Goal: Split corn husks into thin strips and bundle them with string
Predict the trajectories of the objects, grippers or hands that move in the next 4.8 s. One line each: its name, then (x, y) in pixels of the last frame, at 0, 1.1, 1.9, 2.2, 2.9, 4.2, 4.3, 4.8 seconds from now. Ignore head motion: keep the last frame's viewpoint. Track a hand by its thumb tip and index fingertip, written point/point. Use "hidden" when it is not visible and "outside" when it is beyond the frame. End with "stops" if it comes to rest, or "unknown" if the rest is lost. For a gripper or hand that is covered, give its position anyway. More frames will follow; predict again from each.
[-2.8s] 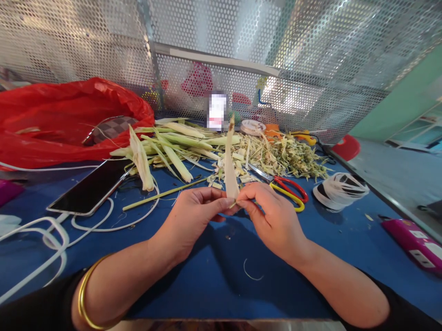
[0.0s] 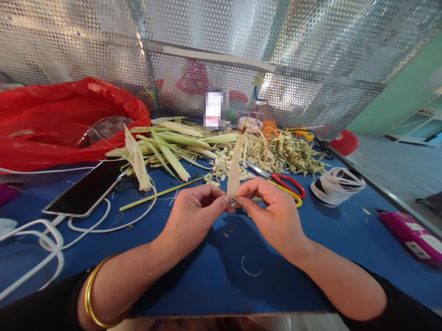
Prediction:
pale corn husk piece: (233, 175) (226, 179) (224, 182) (223, 180) (226, 188) stops

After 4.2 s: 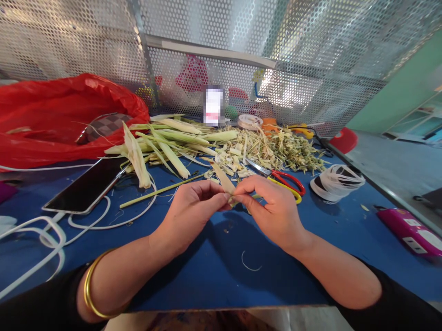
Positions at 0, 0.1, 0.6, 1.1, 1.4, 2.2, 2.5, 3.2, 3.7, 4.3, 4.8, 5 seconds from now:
pale corn husk piece: (225, 183) (226, 184) (228, 183) (224, 183) (225, 185) (223, 185) (225, 184) (230, 188) (230, 192) (225, 184) (228, 187) (236, 197)

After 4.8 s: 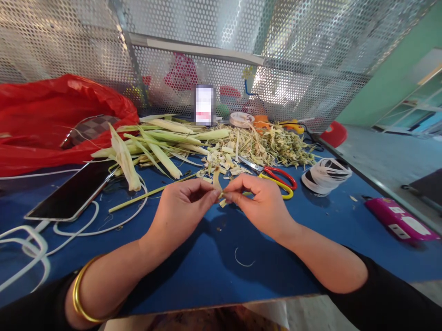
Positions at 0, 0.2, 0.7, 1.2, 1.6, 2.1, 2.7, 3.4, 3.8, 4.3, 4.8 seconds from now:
pale corn husk piece: (218, 186) (226, 195) (216, 182) (215, 187) (220, 190) (218, 187) (217, 186) (222, 186) (226, 189) (227, 192) (225, 192)
right hand: (225, 194)/(226, 196) (226, 195)/(227, 199) (229, 190)/(224, 187) (227, 196)/(224, 198) (226, 197)/(231, 201) (228, 193)/(226, 195) (229, 194)/(222, 195) (230, 189)/(228, 195) stops

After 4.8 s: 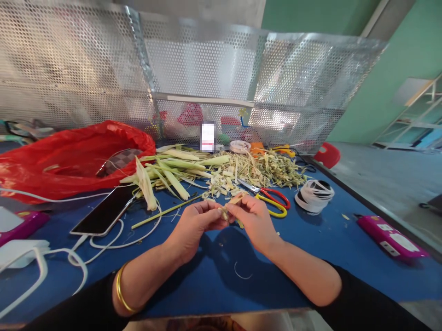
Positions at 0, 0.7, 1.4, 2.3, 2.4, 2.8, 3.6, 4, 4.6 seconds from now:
pale corn husk piece: (226, 210) (225, 215) (223, 214) (211, 194) (213, 188) (212, 170) (216, 177) (216, 180) (231, 184)
red and yellow scissors: (265, 197) (265, 197) (265, 197) (257, 195) (259, 195) (259, 191) (247, 200) (249, 196) (259, 187)
left hand: (227, 210)/(226, 214) (225, 210)/(225, 213) (227, 211)/(224, 211) (212, 193)/(208, 193) (211, 189)/(207, 189) (212, 172)/(209, 172) (216, 180)/(214, 180) (215, 179)/(213, 178) (232, 185)/(227, 187)
right hand: (226, 205)/(230, 213) (226, 207)/(228, 216) (228, 208)/(230, 216) (272, 201)/(262, 189) (275, 200)/(263, 186) (253, 198)/(249, 179) (243, 207)/(240, 190) (248, 198)/(243, 189) (263, 192)/(256, 179)

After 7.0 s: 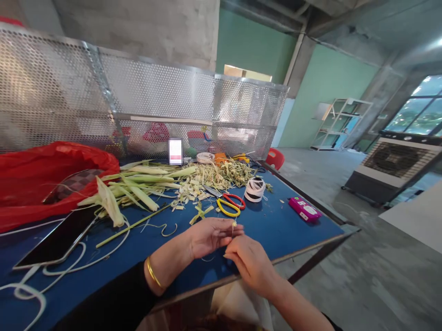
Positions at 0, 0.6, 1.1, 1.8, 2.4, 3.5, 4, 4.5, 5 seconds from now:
pale corn husk piece: (234, 224) (210, 209) (199, 199) (198, 199) (195, 197) (214, 223) (196, 226) (194, 216) (193, 214)
red and yellow scissors: (227, 201) (227, 201) (223, 200) (257, 221) (253, 223) (243, 211) stops
length of thin white string: hidden hidden hidden hidden hidden (217, 223) (214, 216) (202, 213) (194, 210)
left hand: (233, 222)/(235, 224) (208, 209)/(209, 208) (197, 202)/(196, 201) (195, 200)/(193, 198) (192, 199)/(190, 197) (216, 220)/(216, 221) (199, 226)/(198, 224) (195, 211)/(194, 214) (194, 209)/(192, 212)
right hand: (228, 255)/(227, 262) (249, 188)/(256, 182) (233, 209)/(230, 199) (260, 216)/(253, 222) (256, 219)/(248, 225) (212, 225)/(204, 213) (230, 211)/(230, 216) (208, 209)/(207, 206) (193, 210)/(193, 212)

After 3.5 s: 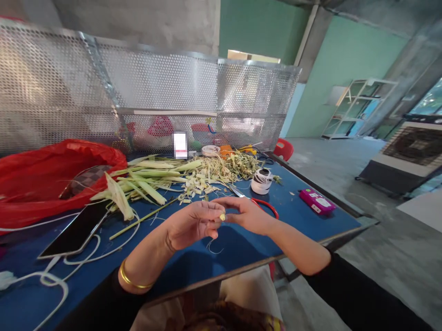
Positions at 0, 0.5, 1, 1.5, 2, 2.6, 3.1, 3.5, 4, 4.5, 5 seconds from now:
pale corn husk piece: (222, 217) (204, 219) (202, 209) (200, 207) (203, 201) (206, 209) (205, 202) (205, 202) (206, 204) stops
crossed green husk strips: (209, 207) (209, 207) (209, 207) (209, 207) (209, 207) (208, 207) (203, 199) (204, 199) (205, 201) stops
length of thin white string: (225, 216) (221, 209) (209, 206) (201, 203) (203, 198) (209, 210) hidden hidden hidden hidden hidden
left hand: (224, 214)/(224, 215) (207, 219)/(206, 217) (203, 204)/(201, 207) (201, 202)/(199, 206) (202, 196)/(201, 197) (207, 210)/(208, 206) (205, 203)/(205, 194) (205, 201)/(208, 197) (208, 203)/(209, 199) (203, 199)/(206, 206) (205, 203)/(207, 209)
right hand: (220, 219)/(212, 207) (238, 204)/(238, 209) (215, 202)/(214, 199) (201, 203)/(200, 205) (204, 201)/(204, 202) (212, 209)/(212, 212) (207, 200)/(208, 201) (209, 198)/(210, 199) (208, 201)/(211, 202) (210, 202)/(202, 201) (206, 203)/(208, 208)

